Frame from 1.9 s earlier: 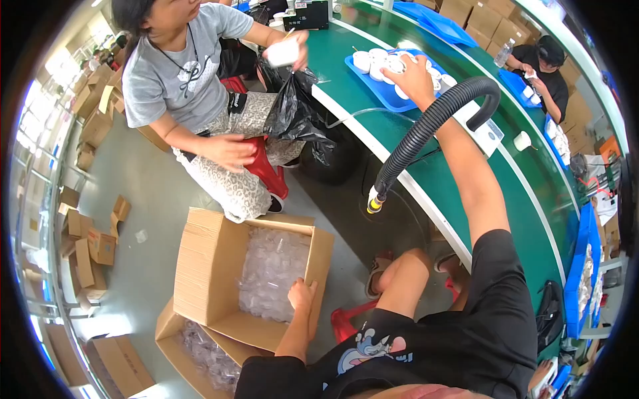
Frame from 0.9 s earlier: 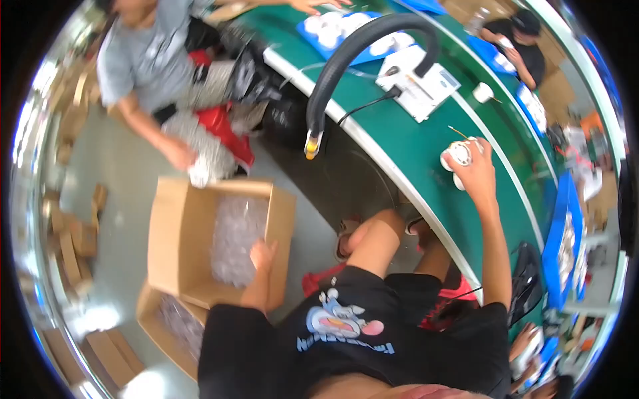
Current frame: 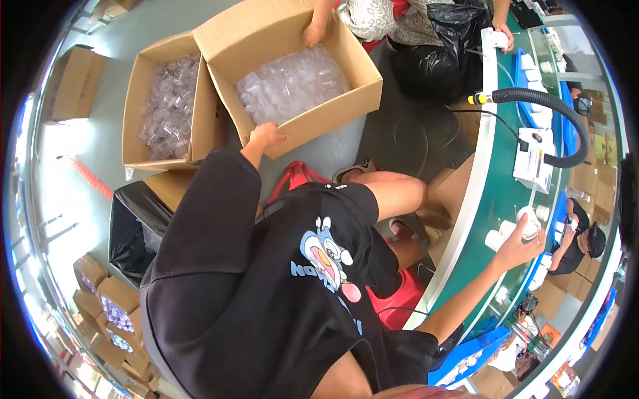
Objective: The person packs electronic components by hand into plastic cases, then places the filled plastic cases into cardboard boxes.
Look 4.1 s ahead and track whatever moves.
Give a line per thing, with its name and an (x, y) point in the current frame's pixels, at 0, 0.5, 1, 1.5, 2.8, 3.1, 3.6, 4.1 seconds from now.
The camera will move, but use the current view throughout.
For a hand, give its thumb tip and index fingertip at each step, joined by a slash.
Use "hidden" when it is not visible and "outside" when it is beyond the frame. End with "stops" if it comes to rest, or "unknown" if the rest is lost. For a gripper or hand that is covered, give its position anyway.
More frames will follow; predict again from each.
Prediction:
white cylindrical component with wires: (528, 224) (475, 183) (478, 187) (477, 189) (497, 188) (497, 186) (504, 197) (505, 204)
clear plastic case: hidden hidden hidden (279, 102) (364, 146) (361, 159) (353, 154) (346, 156)
left hand: (287, 138)/(278, 127) (291, 135)/(281, 131) (279, 125)/(273, 124) (287, 95)/(283, 94) (366, 135)/(373, 138) (367, 148)/(369, 151) (360, 143)/(358, 151) (358, 143)/(355, 151)
right hand: (526, 214)/(541, 224) (475, 182)/(489, 176) (477, 185)/(491, 181) (478, 186)/(490, 186) (505, 197)/(500, 186) (505, 195)/(498, 184) (511, 214)/(505, 192) (508, 216)/(505, 200)

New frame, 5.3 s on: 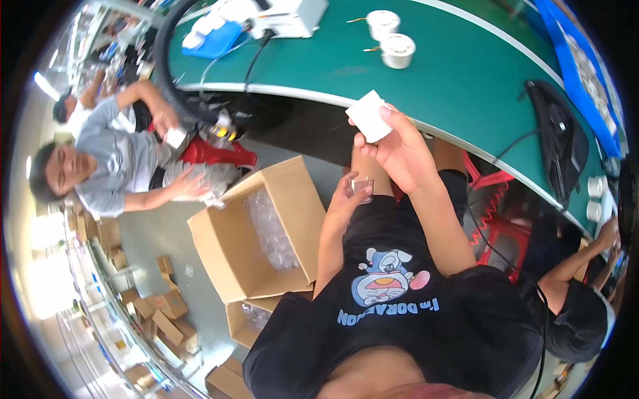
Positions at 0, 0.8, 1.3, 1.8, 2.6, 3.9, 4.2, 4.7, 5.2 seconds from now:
white cylindrical component with wires: (370, 116) (295, 137) (267, 129) (368, 145) (260, 122) (427, 173) (433, 175) (445, 184) (409, 194)
clear plastic case: (361, 189) (335, 230) (332, 234) (271, 142) (340, 254) (398, 173) (399, 172) (418, 188) (404, 197)
left hand: (369, 188)/(360, 172) (338, 227)/(331, 217) (335, 228)/(331, 221) (289, 142)/(266, 136) (343, 249)/(335, 245) (404, 190)/(405, 154) (404, 192)/(406, 155) (429, 210)/(429, 171) (408, 215)/(405, 178)
right hand: (389, 109)/(369, 106) (294, 126)/(291, 132) (267, 118)/(263, 125) (381, 134)/(370, 138) (261, 109)/(259, 119) (425, 190)/(422, 162) (436, 192)/(432, 164) (454, 197)/(452, 166) (423, 204)/(414, 172)

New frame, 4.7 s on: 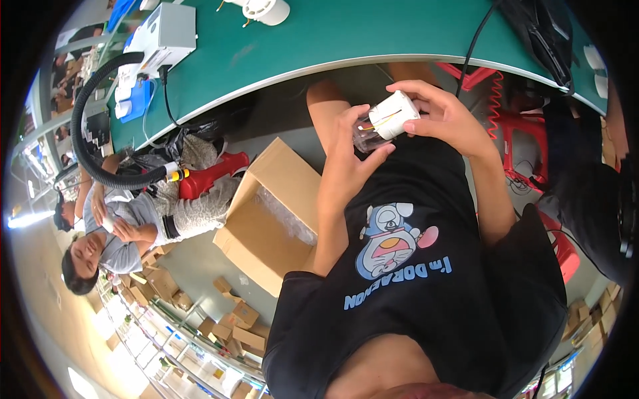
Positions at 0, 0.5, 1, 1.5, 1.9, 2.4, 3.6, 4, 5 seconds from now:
white cylindrical component with wires: (393, 115) (360, 145) (361, 142) (359, 130) outside outside outside hidden hidden
clear plastic case: (367, 134) (355, 151) (358, 148) (356, 134) outside outside outside hidden hidden
left hand: (393, 150)/(368, 110) (373, 165)/(346, 131) (375, 163)/(353, 131) (371, 149)/(341, 116) (400, 4)/outside (406, 17)/outside (406, 17)/outside (399, 21)/(370, 3) (393, 25)/(370, 7)
right hand: (408, 127)/(392, 91) (374, 152)/(353, 119) (380, 156)/(354, 113) (369, 146)/(341, 104) outside outside unknown

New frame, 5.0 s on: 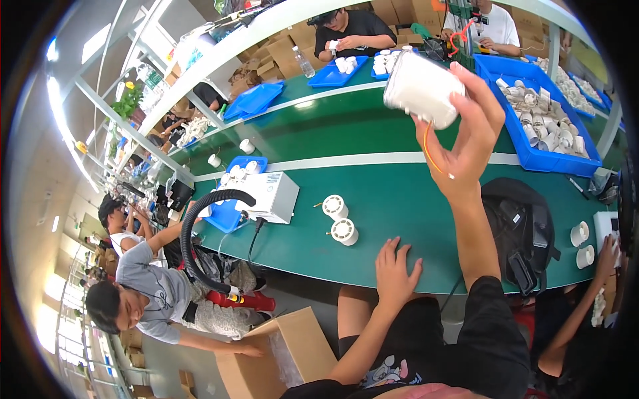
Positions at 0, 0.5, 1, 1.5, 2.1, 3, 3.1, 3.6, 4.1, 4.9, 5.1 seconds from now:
white cylindrical component with wires: (424, 90) (423, 73) (444, 121) (430, 129) stops
white cylindrical component with wires: (344, 231) (344, 231) (344, 231) (344, 231) (342, 242) (338, 256) (338, 255) (343, 251) (350, 233) (338, 220) (343, 223)
clear plastic case: (422, 89) (423, 72) (444, 123) (430, 130) stops
left hand: (418, 261)/(408, 246) (414, 261)/(404, 246) (416, 262)/(407, 247) (417, 261)/(407, 247) (417, 263)/(406, 243) (359, 354)/(350, 349) (355, 358)/(347, 355) (330, 383)/(315, 384) (331, 376)/(323, 375) (326, 379)/(319, 379) (327, 379)/(317, 379)
right hand: (420, 112)/(456, 86) (461, 80)/(419, 80) (440, 127)/(453, 116) (378, 137)/(390, 127) (329, 237)/(335, 210) (331, 263)/(326, 246) (331, 265)/(328, 248) (333, 257)/(328, 237) (339, 243)/(341, 210) (328, 227)/(331, 203) (333, 230)/(335, 210)

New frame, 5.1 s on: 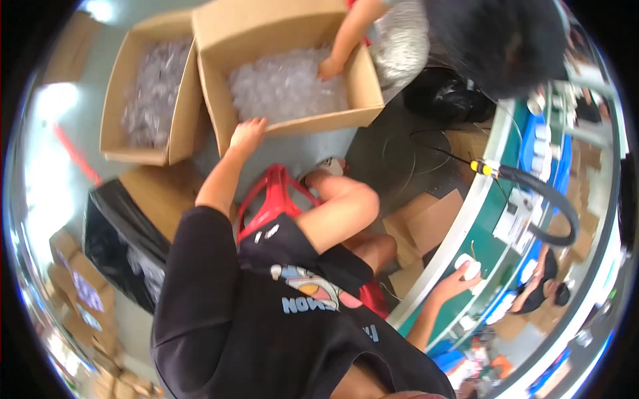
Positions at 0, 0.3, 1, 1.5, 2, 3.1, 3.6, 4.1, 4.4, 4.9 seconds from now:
white cylindrical component with wires: (467, 266) (473, 258) (473, 246) (472, 254) (481, 279) (348, 250) (382, 273) (379, 261) (381, 266) (380, 269)
clear plastic case: hidden hidden hidden hidden (267, 102) (329, 193) (378, 242) (375, 247) (380, 261) (379, 266)
left hand: (264, 137)/(264, 123) (267, 141)/(261, 131) (276, 134)/(264, 131) (260, 123)/(248, 107) (269, 98)/(263, 100) (325, 183)/(336, 169) (386, 222)/(386, 226) (378, 236)/(379, 237) (383, 253)/(389, 244) (384, 259)/(388, 255)
right hand: (470, 263)/(479, 265) (471, 254)/(482, 255) (465, 242)/(480, 250) (470, 255)/(486, 264) (480, 268)/(494, 280) (346, 253)/(366, 233) (370, 272)/(395, 272) (369, 271)/(390, 260) (376, 278)/(393, 264) (375, 280)/(393, 271)

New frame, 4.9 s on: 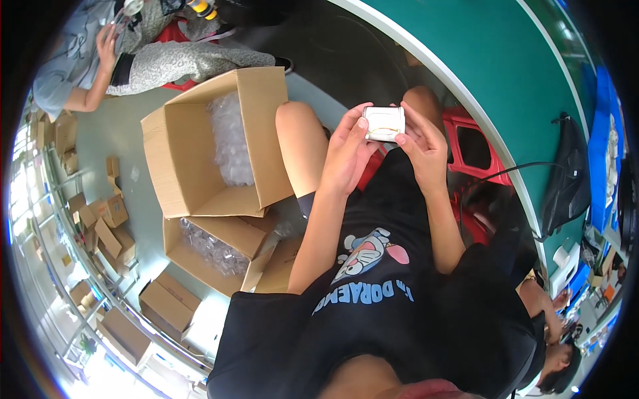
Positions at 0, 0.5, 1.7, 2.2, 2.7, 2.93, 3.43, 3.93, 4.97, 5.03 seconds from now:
white cylindrical component with wires: (385, 124) (422, 154) (481, 212) (435, 148) (551, 18) hidden hidden hidden hidden hidden
white cylindrical component with wires: outside outside outside outside outside outside outside (331, 133) (391, 84) (411, 83)
clear plastic case: (381, 124) (419, 153) (478, 210) (433, 150) (550, 18) (546, 5) hidden hidden hidden hidden
left hand: (362, 118)/(372, 104) (402, 159)/(404, 129) (463, 223)/(450, 186) (403, 148)/(407, 136) (343, 112)/(339, 100) (362, 59)/(321, 22) outside (322, 133)/(313, 116) (246, 144)/(251, 141) (249, 143)/(249, 144)
right hand: (397, 137)/(403, 103) (435, 170)/(444, 131) (454, 219)/(502, 184) (430, 174)/(439, 117) (532, 2)/(549, 11) unknown

